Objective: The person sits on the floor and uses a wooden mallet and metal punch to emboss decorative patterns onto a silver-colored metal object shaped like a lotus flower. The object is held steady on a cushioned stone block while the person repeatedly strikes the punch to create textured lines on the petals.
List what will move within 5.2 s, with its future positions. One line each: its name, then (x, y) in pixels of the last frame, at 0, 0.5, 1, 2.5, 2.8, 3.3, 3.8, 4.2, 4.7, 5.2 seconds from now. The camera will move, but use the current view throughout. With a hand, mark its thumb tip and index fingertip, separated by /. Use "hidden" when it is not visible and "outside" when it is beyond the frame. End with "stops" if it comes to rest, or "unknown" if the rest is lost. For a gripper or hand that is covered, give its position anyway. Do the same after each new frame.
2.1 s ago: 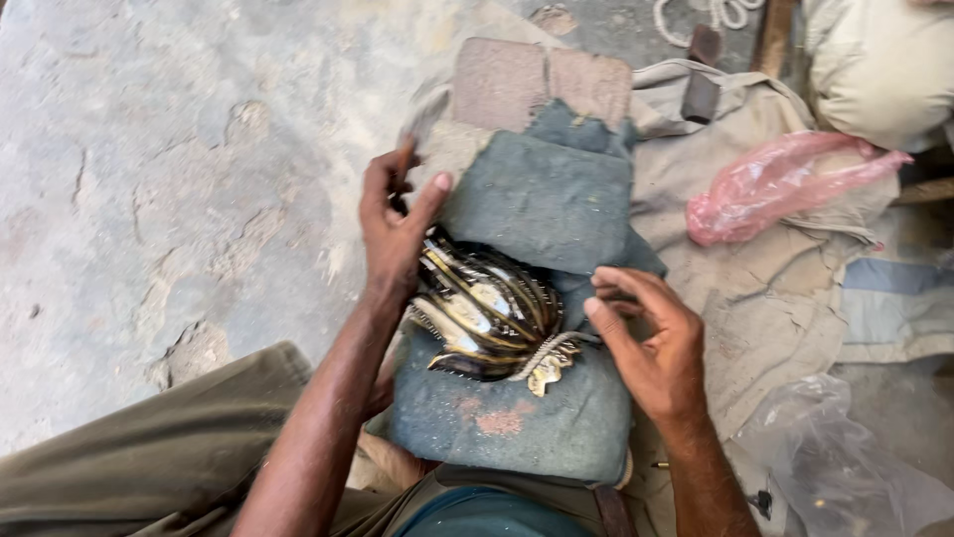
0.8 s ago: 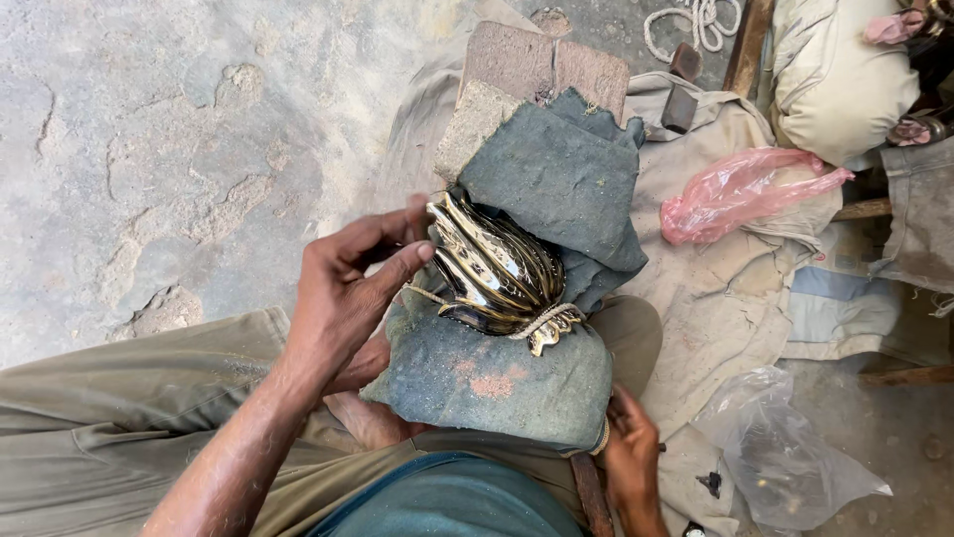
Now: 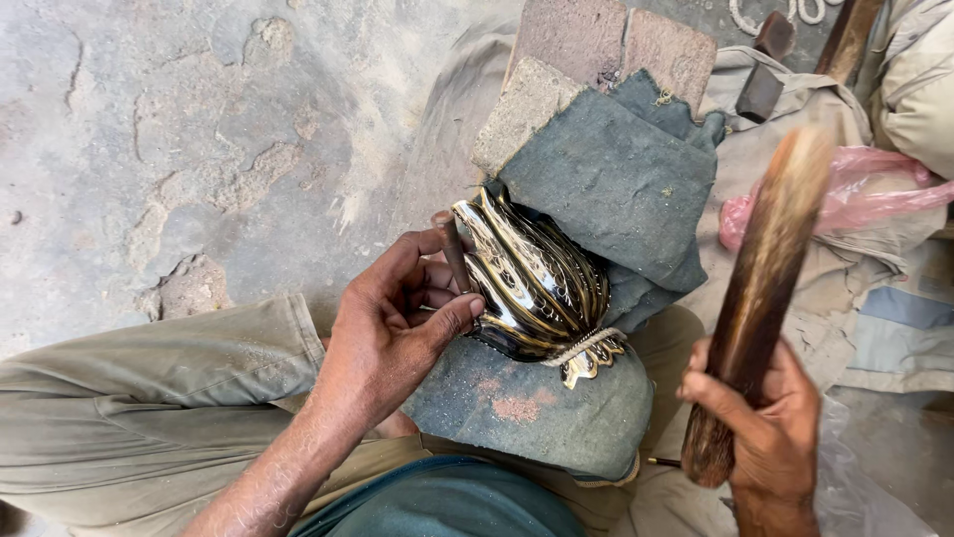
brown-handled metal punch: (455, 257) (441, 249) (463, 249) (515, 253) (514, 261) (478, 288) (470, 302) (463, 278) (497, 261) (543, 262)
dark wooden mallet stick: (757, 306) (686, 107) (630, 159) (688, 205) (678, 233) hidden hidden (568, 342) (603, 206) (674, 242)
left hand: (472, 307)/(464, 249) (465, 288)/(440, 238) (474, 298)/(465, 237) (493, 306)/(515, 242) (509, 306)/(513, 252) (500, 324)/(471, 273) (499, 327)/(470, 303) (501, 315)/(465, 272) (519, 312)/(498, 245) (539, 312)/(550, 254)
right hand: (692, 376)/(722, 329) (686, 209)/(690, 131) (684, 218)/(641, 153) (717, 310)/(709, 244) (708, 277)/(691, 216) (690, 255)/(709, 159) (699, 292)/(643, 176) (711, 276)/(701, 165) (722, 249)/(695, 138) (748, 291)/(722, 210)

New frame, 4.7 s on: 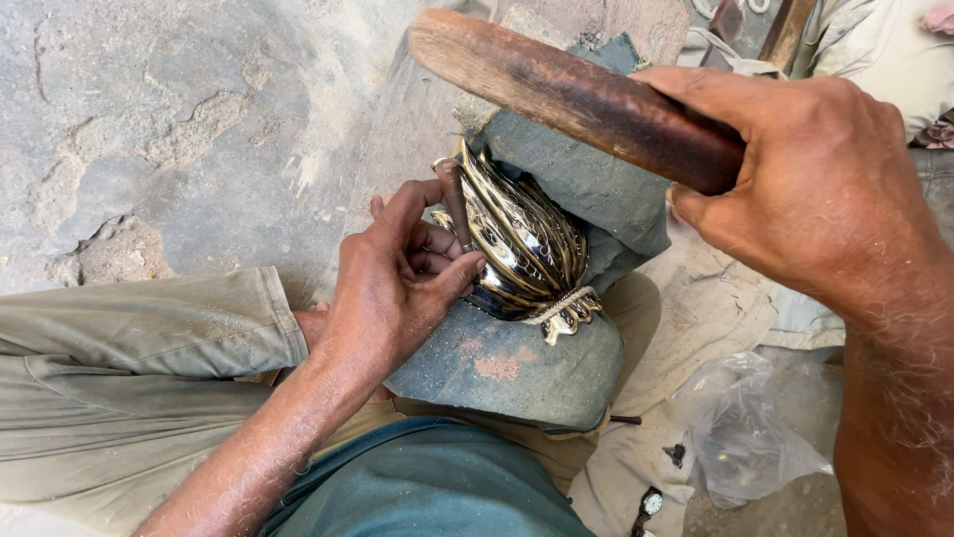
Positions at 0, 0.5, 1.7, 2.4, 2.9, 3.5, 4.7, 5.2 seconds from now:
brown-handled metal punch: (456, 207) (504, 209) (581, 283) (494, 232) (467, 229) (471, 213) (568, 317) (512, 227)
dark wooden mallet stick: (589, 104) (640, 172) (758, 390) (657, 199) (630, 172) (693, 97) (672, 372) (747, 243)
left hand: (478, 261)/(457, 191) (499, 261)/(510, 202) (530, 296)/(598, 280) (482, 271)/(494, 211) (480, 275)/(464, 210) (487, 269)/(466, 213) (516, 305)/(581, 300) (500, 284)/(509, 216)
right hand: (675, 195)/(657, 80) (693, 241)/(672, 164) (643, 383)/(690, 363) (717, 272)/(720, 184) (730, 259)/(731, 166) (684, 200)/(660, 97) (644, 393)/(686, 374) (713, 330)/(766, 260)

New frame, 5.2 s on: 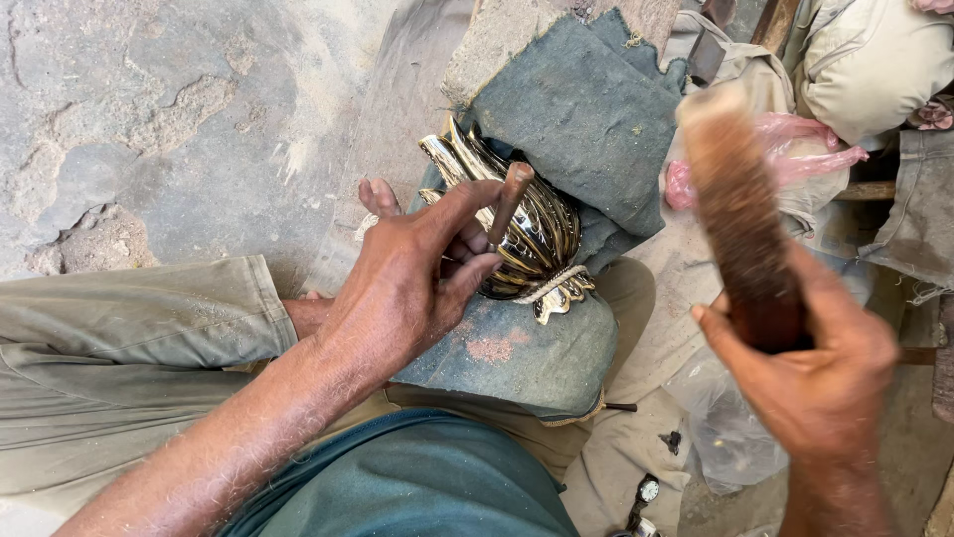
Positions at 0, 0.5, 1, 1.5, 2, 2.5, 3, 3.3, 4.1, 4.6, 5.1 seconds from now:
brown-handled metal punch: (507, 206) (511, 222) (480, 212) (521, 214) (561, 249) (564, 312) (510, 215) (520, 224) (480, 217) (514, 216) (571, 266)
dark wooden mallet stick: (742, 224) (680, 227) (762, 106) (731, 173) (715, 274) (638, 366) (811, 323) (754, 192) (682, 133) (677, 190) (717, 304)
left hand: (494, 265)/(503, 194) (492, 277)/(508, 203) (491, 264)/(476, 206) (490, 272)/(511, 215) (507, 280)/(550, 228) (509, 285)/(570, 292) (490, 267)/(508, 194) (495, 266)/(517, 206) (492, 265)/(477, 199) (498, 275)/(505, 213) (511, 285)/(573, 250)
right hand: (707, 311)/(761, 240) (734, 285)/(740, 201) (730, 191)/(759, 66) (709, 305)/(714, 215) (686, 342)/(714, 295) (615, 380)/(659, 365) (714, 348)/(772, 258) (728, 305)/(749, 228) (718, 226)/(743, 122) (730, 261)/(734, 182) (674, 350)/(709, 321)

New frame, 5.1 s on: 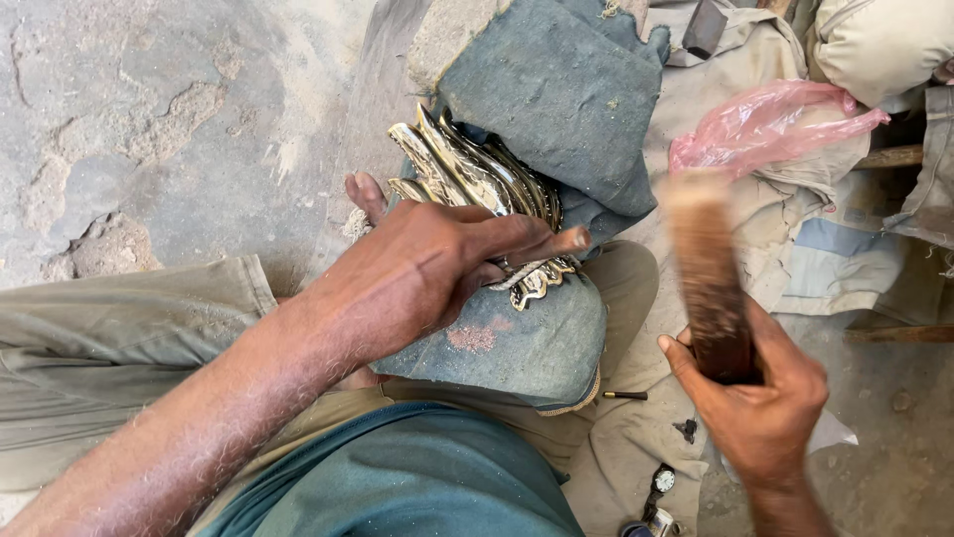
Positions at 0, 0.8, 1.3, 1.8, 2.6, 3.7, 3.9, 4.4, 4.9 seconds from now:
shiny metal lotus ornament: (484, 186) (484, 186) (484, 186) (484, 186) (484, 186) (484, 186) (484, 186) (465, 222) (456, 222)
brown-handled metal punch: (544, 251) (504, 225) (476, 212) (545, 229) (552, 230) (415, 148) (287, 163) (390, 148) (369, 159)
dark wooden mallet stick: (711, 283) (683, 248) (879, 144) (855, 217) (866, 227) (662, 375) (581, 464) (558, 467) (558, 467)
left hand: (485, 273)/(545, 233) (484, 272)/(498, 208) (484, 261)/(473, 193) (497, 267)/(535, 216) (507, 272)/(541, 229) (442, 218)/(423, 187) (325, 199)/(317, 178) (419, 151)/(416, 159) (402, 174)/(389, 185)
right hand: (669, 335)/(703, 302) (738, 295)/(770, 226) (747, 240)/(786, 194) (706, 314)/(745, 277) (710, 304)/(734, 286) (618, 388)/(646, 360) (590, 403)/(607, 376) (563, 301)/(572, 267) (561, 288)/(555, 277)

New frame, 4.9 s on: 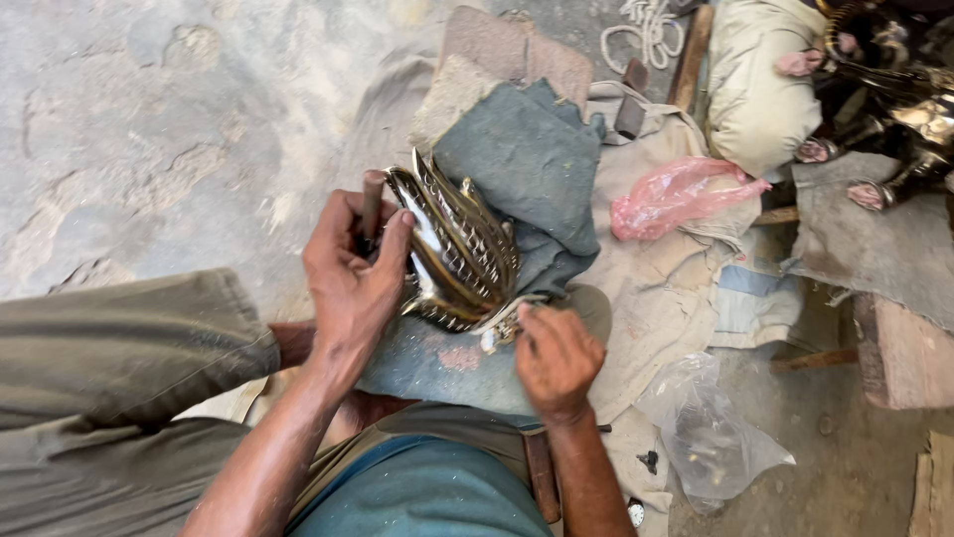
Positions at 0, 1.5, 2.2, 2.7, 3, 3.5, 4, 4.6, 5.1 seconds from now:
shiny metal lotus ornament: (456, 254) (510, 224) stops
brown-handled metal punch: (371, 209) (469, 119) (546, 140) (555, 149) (562, 159) (569, 188) (554, 156) (546, 133) (510, 128)
dark wooden mallet stick: (541, 474) (545, 484) (637, 395) (691, 287) (682, 262) (686, 289) (739, 199) (688, 130) (623, 40)
thin twisted beige cord: (504, 312) (456, 269) stops
left hand: (399, 221)/(386, 231) (479, 161)/(488, 138) (519, 186)/(544, 135) (530, 178)/(564, 128) (534, 187)/(566, 139) (533, 192)/(550, 185) (517, 181)/(558, 137) (524, 187)/(544, 123) (522, 175)/(512, 132)
right hand: (532, 318)/(528, 307) (527, 466)/(557, 411) (630, 410)/(650, 367) (616, 333)/(649, 271) (641, 315)/(664, 268) (617, 333)/(640, 298) (675, 262)/(703, 212) (740, 188)/(723, 104) (713, 80)/(671, 13)

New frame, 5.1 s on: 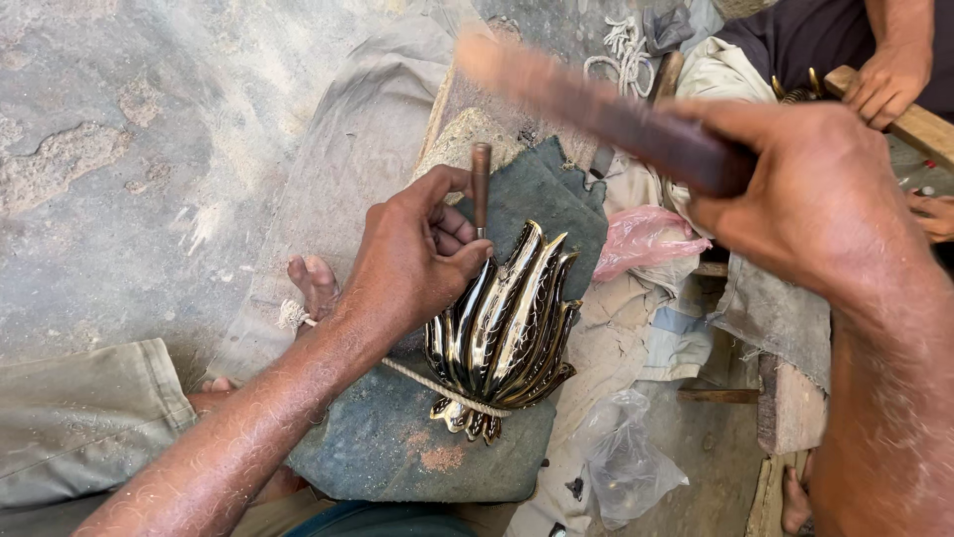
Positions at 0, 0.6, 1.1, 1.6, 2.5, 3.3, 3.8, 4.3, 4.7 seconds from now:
brown-handled metal punch: (480, 189) (545, 229) (557, 265) (541, 302) (542, 243) (493, 197) (479, 194) (545, 237) (545, 255)
dark wooden mallet stick: (619, 119) (786, 228) (636, 368) (596, 396) (718, 254) (639, 130) (747, 108) (777, 242) (645, 353)
left hand: (487, 247)/(481, 193) (515, 261)/(549, 207) (522, 265)/(539, 265) (505, 290)/(557, 288) (492, 274)/(541, 226) (483, 261)/(489, 195) (482, 255)/(476, 200) (505, 263)/(544, 225) (495, 274)/(542, 249)
right hand: (706, 195)/(677, 111) (682, 282)/(700, 211) (591, 403)/(603, 372) (555, 432)/(570, 415) (684, 341)/(710, 298) (692, 237)/(681, 154) (697, 180)/(697, 87) (687, 296)/(703, 229) (613, 414)/(623, 369)

